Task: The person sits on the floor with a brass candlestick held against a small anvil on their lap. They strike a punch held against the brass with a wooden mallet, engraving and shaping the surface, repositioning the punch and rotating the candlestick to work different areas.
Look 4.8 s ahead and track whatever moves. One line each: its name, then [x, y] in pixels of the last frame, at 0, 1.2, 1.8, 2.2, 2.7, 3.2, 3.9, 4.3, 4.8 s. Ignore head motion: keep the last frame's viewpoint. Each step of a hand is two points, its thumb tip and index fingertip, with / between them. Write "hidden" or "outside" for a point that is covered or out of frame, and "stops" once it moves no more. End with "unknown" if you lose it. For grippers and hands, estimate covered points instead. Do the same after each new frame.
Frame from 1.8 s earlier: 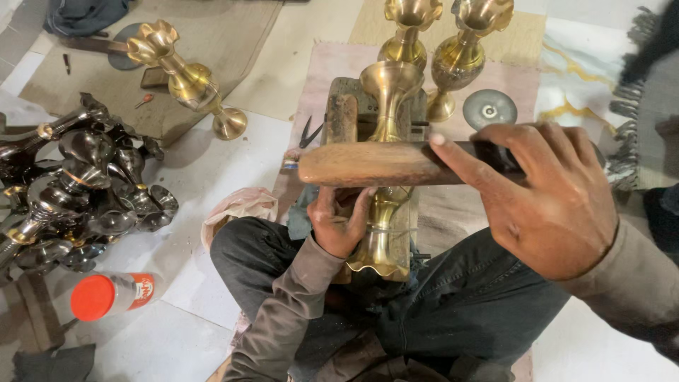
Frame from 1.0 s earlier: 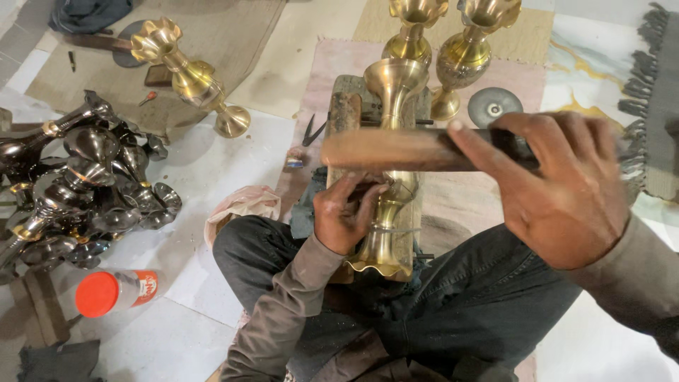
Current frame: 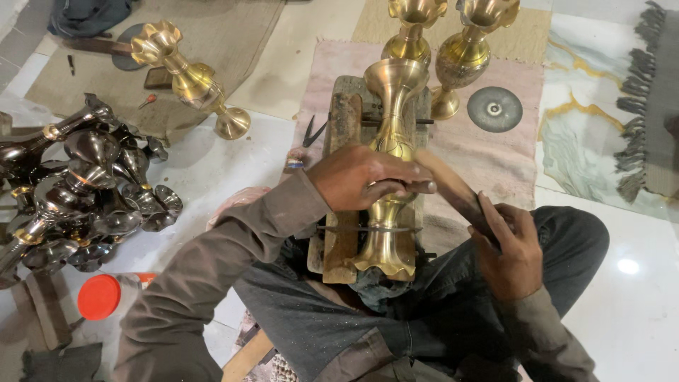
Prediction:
wooden mallet stick: [467, 202] [529, 229] [516, 219] [502, 217] [536, 231] [511, 243] [499, 231] [488, 233] [468, 213]
small metal punch: [413, 187] [419, 190] [414, 192] [413, 194] [414, 197] [411, 204] [414, 205] [410, 206] [368, 175]
left hand: [402, 195]/[428, 177] [398, 193]/[431, 178] [396, 192]/[428, 180] [391, 197]/[428, 184] [387, 193]/[427, 189] [387, 202]/[426, 193] [379, 196]/[427, 197] [381, 203]/[422, 197] [383, 185]/[385, 151]
right hand: [471, 233]/[477, 197] [512, 241]/[536, 209] [514, 239]/[541, 209] [502, 240]/[524, 214] [506, 240]/[534, 214] [514, 249]/[537, 230] [506, 242]/[518, 221] [503, 245]/[511, 227] [487, 244]/[489, 210]

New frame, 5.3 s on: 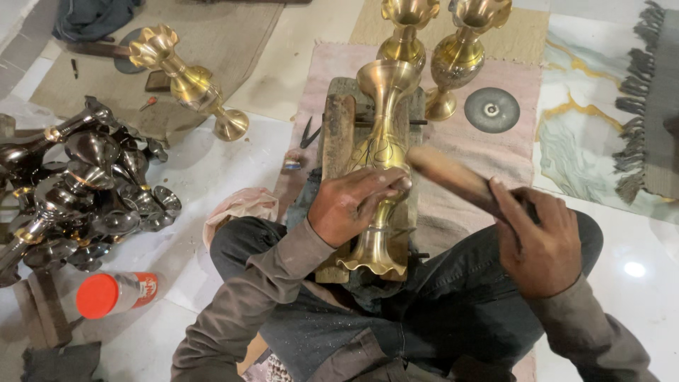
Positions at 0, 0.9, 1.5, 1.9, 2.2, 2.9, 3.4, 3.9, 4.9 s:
wooden mallet stick: [477, 190] [487, 183] [480, 186] [483, 173] [504, 187] [518, 206] [472, 182] [467, 157] [487, 156]
small metal punch: [389, 188] [370, 201] [380, 195] [388, 189] [399, 184] [353, 170] [368, 184] stops
left hand: [387, 194]/[401, 167] [382, 196]/[385, 181] [384, 194]/[388, 177] [389, 192]/[398, 170] [390, 194]/[404, 175] [371, 169]/[367, 141] [379, 186]/[371, 158] [376, 188]/[371, 166] [377, 184]/[369, 160]
right hand: [504, 220]/[491, 183] [517, 198]/[495, 165] [514, 213]/[489, 176] [507, 205]/[495, 163] [511, 212]/[507, 172] [506, 231]/[534, 195] [506, 206]/[479, 168] [507, 179]/[463, 145] [517, 174]/[466, 139]

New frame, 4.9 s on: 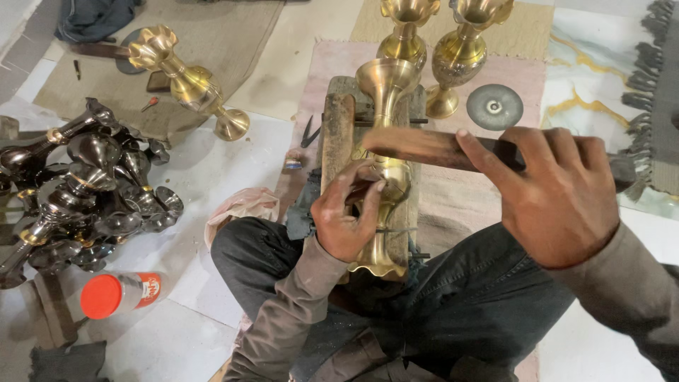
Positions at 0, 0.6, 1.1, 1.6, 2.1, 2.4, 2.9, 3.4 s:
wooden mallet stick: [488, 155] [471, 139] [486, 132] [523, 183] [489, 218] [499, 240] [476, 241] [486, 235]
small metal punch: [364, 186] [371, 175] [389, 166] [417, 167] [431, 184] [434, 196] [436, 201] [439, 205]
left hand: [377, 184]/[369, 159] [382, 181]/[376, 155] [387, 176]/[393, 148] [405, 179]/[429, 147] [406, 190]/[449, 172] [411, 194]/[454, 188] [413, 191]/[452, 194] [411, 187]/[453, 197]
right hand: [519, 173]/[467, 138] [510, 155]/[468, 121] [524, 156]/[494, 120] [520, 214]/[536, 161] [493, 247]/[513, 211] [478, 260]/[510, 233] [463, 266]/[487, 231] [461, 264]/[490, 232]

